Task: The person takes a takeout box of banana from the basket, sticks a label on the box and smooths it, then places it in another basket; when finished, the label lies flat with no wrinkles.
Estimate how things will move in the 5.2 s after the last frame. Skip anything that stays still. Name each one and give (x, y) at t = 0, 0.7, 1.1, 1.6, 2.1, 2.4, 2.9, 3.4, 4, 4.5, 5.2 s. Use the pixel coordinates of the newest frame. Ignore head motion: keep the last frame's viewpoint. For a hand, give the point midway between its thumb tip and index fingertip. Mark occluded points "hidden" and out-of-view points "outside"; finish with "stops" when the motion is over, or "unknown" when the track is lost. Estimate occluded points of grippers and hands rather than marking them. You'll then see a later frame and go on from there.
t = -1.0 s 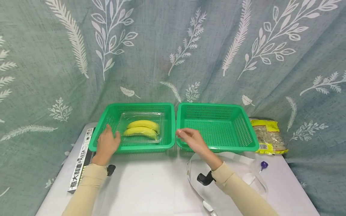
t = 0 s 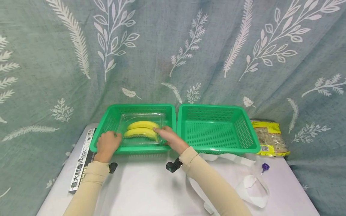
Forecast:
clear plastic box of bananas: (141, 128) (141, 125) (145, 125) (149, 150) (153, 180) (160, 178) (164, 174) stops
left hand: (112, 135) (109, 128) (108, 128) (111, 156) (114, 183) (124, 181) (129, 178) (130, 177) (129, 175) (182, 195) (204, 205)
right hand: (152, 129) (153, 126) (161, 131) (173, 158) (177, 191) (180, 184) (183, 179) (184, 178) (193, 187) (205, 208) (213, 197)

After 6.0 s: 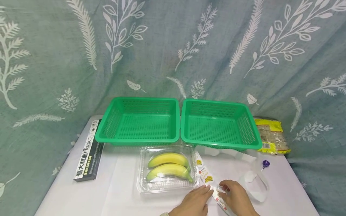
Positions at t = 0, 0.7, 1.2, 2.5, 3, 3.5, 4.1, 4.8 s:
white banana sticker label: (217, 193) (217, 193) (222, 194) (181, 176) (175, 172) (171, 164) stops
left hand: (203, 199) (203, 198) (203, 199) (172, 175) (164, 169) (160, 162) stops
right hand: (213, 190) (213, 189) (215, 188) (173, 169) (166, 162) (164, 158) (164, 159) (161, 158)

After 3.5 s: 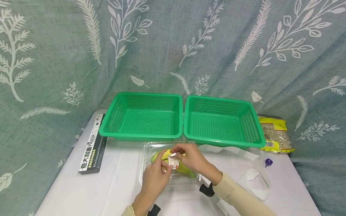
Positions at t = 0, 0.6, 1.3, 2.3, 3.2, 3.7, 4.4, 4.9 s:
left hand: (163, 158) (163, 156) (162, 156) (164, 160) (165, 157) (166, 157) (139, 153) (141, 158)
right hand: (167, 154) (167, 155) (164, 154) (167, 159) (165, 174) (166, 177) (189, 156) (188, 158)

